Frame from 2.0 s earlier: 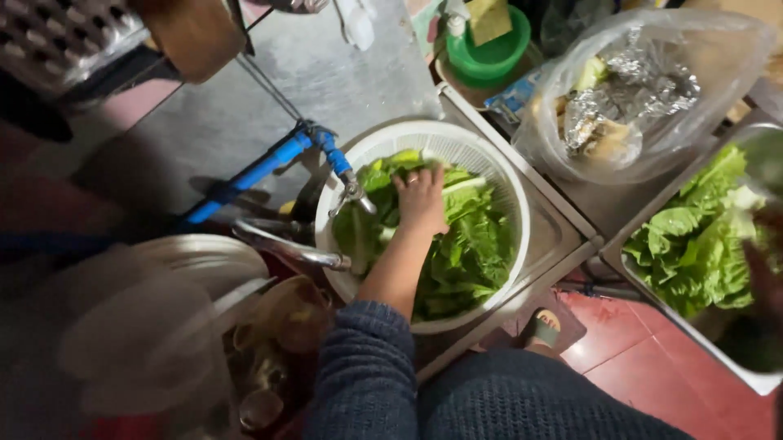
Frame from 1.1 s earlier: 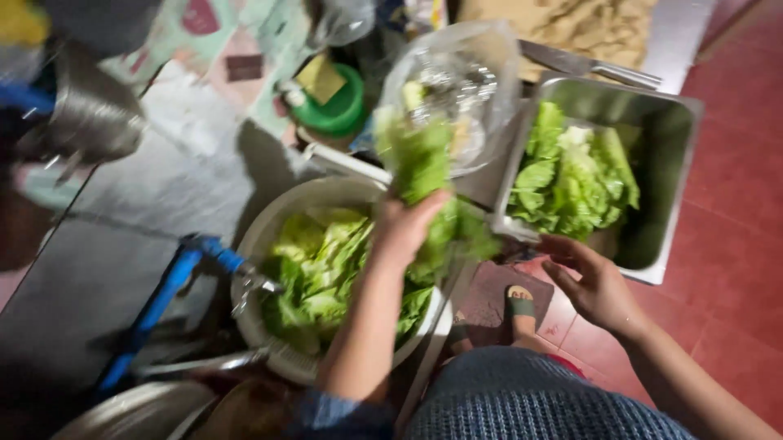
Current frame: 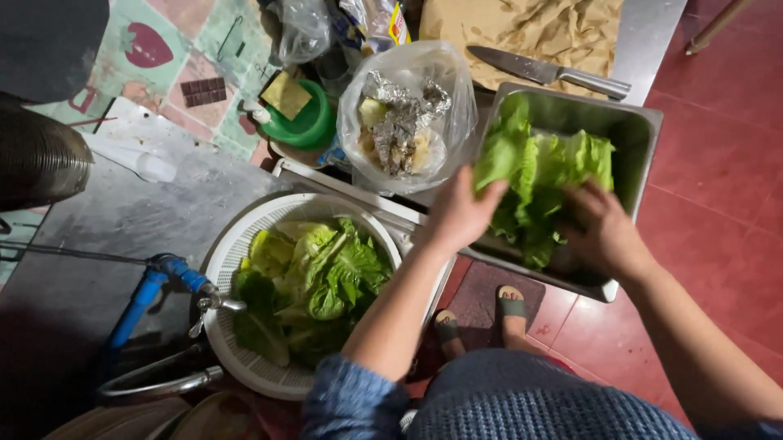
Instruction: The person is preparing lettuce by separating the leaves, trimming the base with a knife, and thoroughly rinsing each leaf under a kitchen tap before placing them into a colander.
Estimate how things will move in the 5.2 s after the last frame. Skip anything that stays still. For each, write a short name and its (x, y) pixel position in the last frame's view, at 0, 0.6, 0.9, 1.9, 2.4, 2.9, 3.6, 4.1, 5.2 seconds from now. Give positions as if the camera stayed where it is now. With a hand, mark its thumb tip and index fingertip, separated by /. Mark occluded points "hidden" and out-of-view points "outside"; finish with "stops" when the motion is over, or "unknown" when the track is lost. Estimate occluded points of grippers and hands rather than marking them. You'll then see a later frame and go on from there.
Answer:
handful of lettuce leaves: (532, 171) (531, 192) hidden hidden hidden hidden hidden hidden hidden
romaine lettuce leaf: hidden hidden hidden (300, 279) (287, 283) (296, 279) (280, 313) (315, 286) (583, 169)
small torn lettuce piece: hidden hidden hidden hidden hidden hidden hidden (285, 281) (397, 111)
left hand: (508, 195)/(484, 179) (315, 290)/(261, 276) (323, 304)/(264, 294) (309, 301)/(279, 293) (302, 315)/(248, 293) (280, 295)/(274, 291) (263, 314)/(255, 296) (279, 268)/(286, 271) (371, 154)/(366, 131)
right hand: (566, 229)/(562, 188) (397, 282)/(398, 255) (312, 283)/(350, 256) (296, 297)/(327, 279) (317, 307)/(303, 275) (313, 295)/(311, 264) (274, 316)/(267, 302) (334, 277)/(336, 270) (596, 145)/(579, 139)

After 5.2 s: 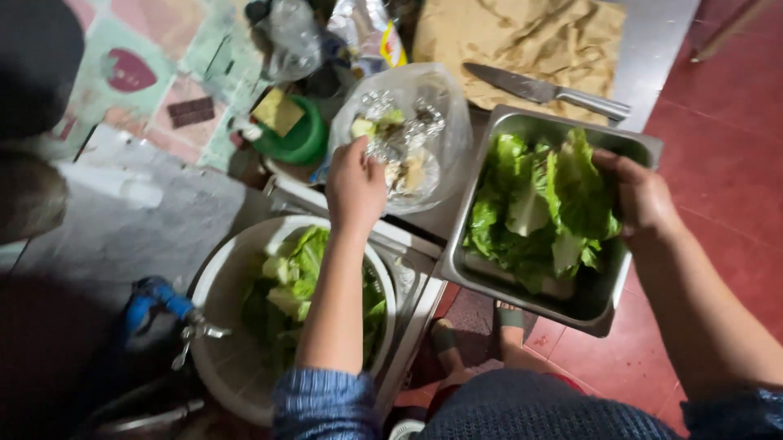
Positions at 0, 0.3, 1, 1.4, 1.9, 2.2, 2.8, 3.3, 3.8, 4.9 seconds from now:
romaine lettuce leaf: (584, 183) (567, 199) hidden hidden hidden hidden hidden hidden hidden hidden
broad ribbed lettuce leaf: hidden hidden hidden hidden hidden hidden (290, 309) (293, 319) (280, 337) (274, 360)
left hand: (365, 164)/(361, 141) (314, 270)/(279, 251) (279, 338)/(253, 324) (280, 343)/(270, 329) (321, 340)/(280, 320) (298, 339)/(274, 320) (250, 357)/(216, 349) (230, 385)/(209, 377) (231, 389)/(188, 381) (209, 409)/(190, 394)
right hand: (597, 160)/(580, 152) (556, 202)/(574, 161) (373, 331)/(349, 283) (345, 301)/(336, 278) (266, 334)/(312, 305) (287, 325)/(288, 313) (307, 308)/(305, 263) (308, 315)/(304, 298) (258, 352)/(258, 340) (242, 360)/(246, 353)

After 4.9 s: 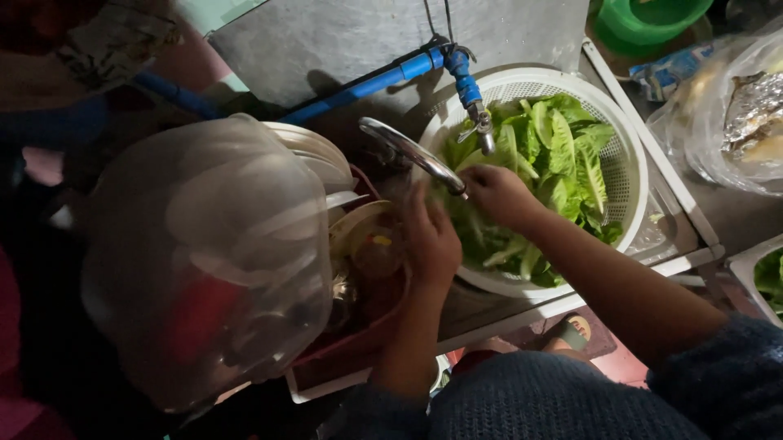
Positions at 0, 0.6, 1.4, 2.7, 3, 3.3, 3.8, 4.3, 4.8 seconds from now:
broad ribbed lettuce leaf: (459, 208) (485, 212) (473, 200) outside outside hidden hidden hidden hidden
large green lettuce leaves: (563, 159) (563, 159) (563, 159) (638, 159) outside outside outside hidden hidden
large bunch of lettuce leaves: hidden hidden hidden hidden (534, 174) (534, 174) (534, 174) (539, 172) (572, 147)
left hand: (437, 201)/(422, 176) (454, 198)/(456, 197) (481, 196)/(474, 212) (608, 168)/(602, 112) outside outside (520, 181)/(453, 155) (554, 153)/(508, 166) (587, 207)/(556, 171)
right hand: (462, 185)/(459, 181) (478, 213)/(478, 208) (476, 206)/(476, 193) outside outside outside (756, 251)/outside (539, 154)/(556, 160) (561, 168)/(554, 188)

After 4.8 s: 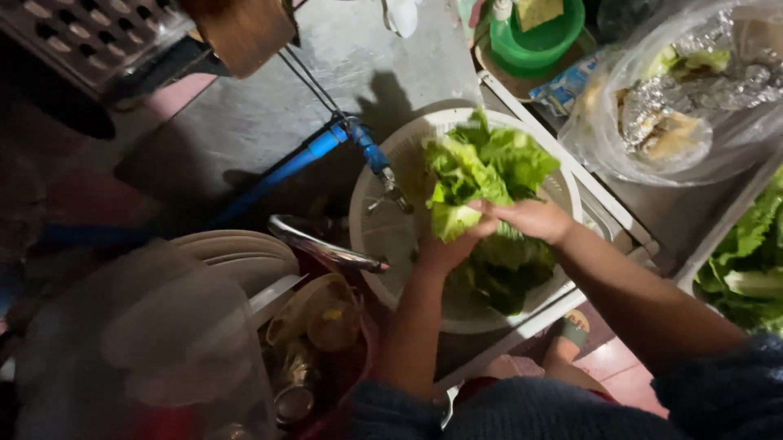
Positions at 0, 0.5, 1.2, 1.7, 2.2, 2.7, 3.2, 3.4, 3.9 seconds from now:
large bunch of lettuce leaves: (487, 177) (497, 148) (574, 168) outside outside outside (779, 232) (768, 232) (759, 239)
left hand: (511, 234)/(481, 201) (505, 200)/(466, 149) (736, 254)/(695, 122) outside outside outside outside outside outside
right hand: (475, 205)/(480, 219) (488, 199)/(501, 187) (607, 219)/(615, 174) outside outside outside outside outside outside

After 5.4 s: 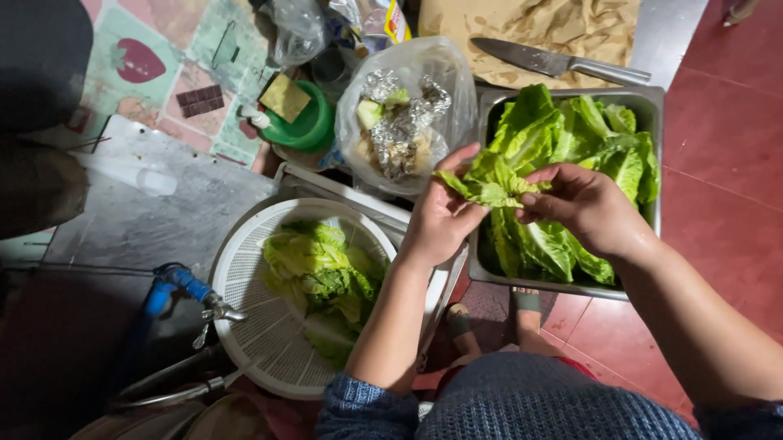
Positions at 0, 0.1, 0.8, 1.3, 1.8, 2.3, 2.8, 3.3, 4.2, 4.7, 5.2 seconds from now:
ragged lettuce leaf piece: (492, 183) (488, 188) (407, 81) (406, 112) stops
bunch of pale lettuce leaves: (321, 279) (321, 279) (321, 279) (321, 279) (321, 279) (321, 293) (339, 318) (302, 267) (577, 156) (563, 159) (560, 166)
left hand: (489, 203)/(480, 162) (483, 206)/(476, 168) (423, 105)/(410, 91) (352, 148)/(339, 134) (279, 300)/(281, 301) (282, 280)/(278, 288) (323, 324)/(296, 331) (290, 305)/(230, 299) (579, 191)/(533, 147) (580, 181)/(534, 129) (538, 177)/(517, 139)
right hand: (531, 203)/(522, 186) (524, 202)/(516, 186) (563, 207)/(584, 204) (634, 199)/(631, 177) (360, 302)/(348, 262) (309, 308)/(317, 281) (292, 337)/(327, 307) (255, 311)/(275, 317) (585, 172)/(618, 175) (581, 178)/(600, 134) (576, 197)/(590, 147)

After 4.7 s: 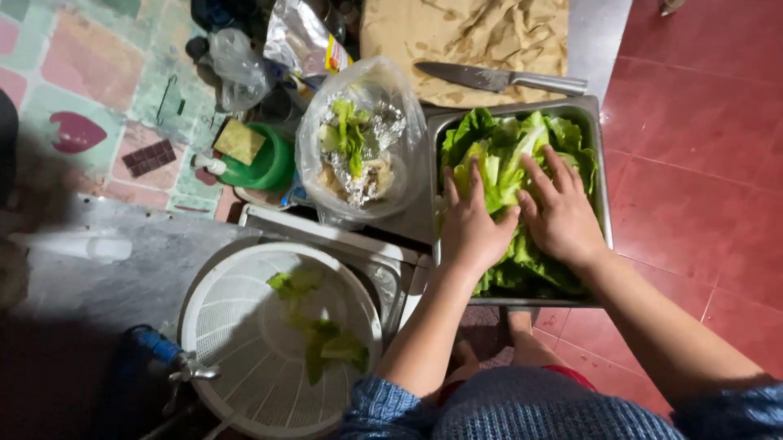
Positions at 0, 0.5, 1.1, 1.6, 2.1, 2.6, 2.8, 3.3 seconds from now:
bunch of pale lettuce leaves: (514, 171) (513, 177) (525, 202) stops
small lettuce scraps: (330, 345) (330, 345) (330, 345) (330, 345) (330, 345) (343, 355) (328, 343) (287, 331)
left hand: (517, 202)/(469, 156) (481, 200)/(457, 165) (451, 201)/(416, 171) (350, 263)/(340, 248) (307, 345)/(305, 340) (321, 368)/(323, 362) (316, 370)/(317, 362) (268, 383)/(270, 373)
right hand: (521, 197)/(531, 154) (518, 217)/(522, 168) (573, 201)/(570, 176) (448, 256)/(440, 232) (315, 338)/(286, 313) (336, 341)/(326, 338) (358, 361)/(335, 343) (320, 335)/(316, 316)

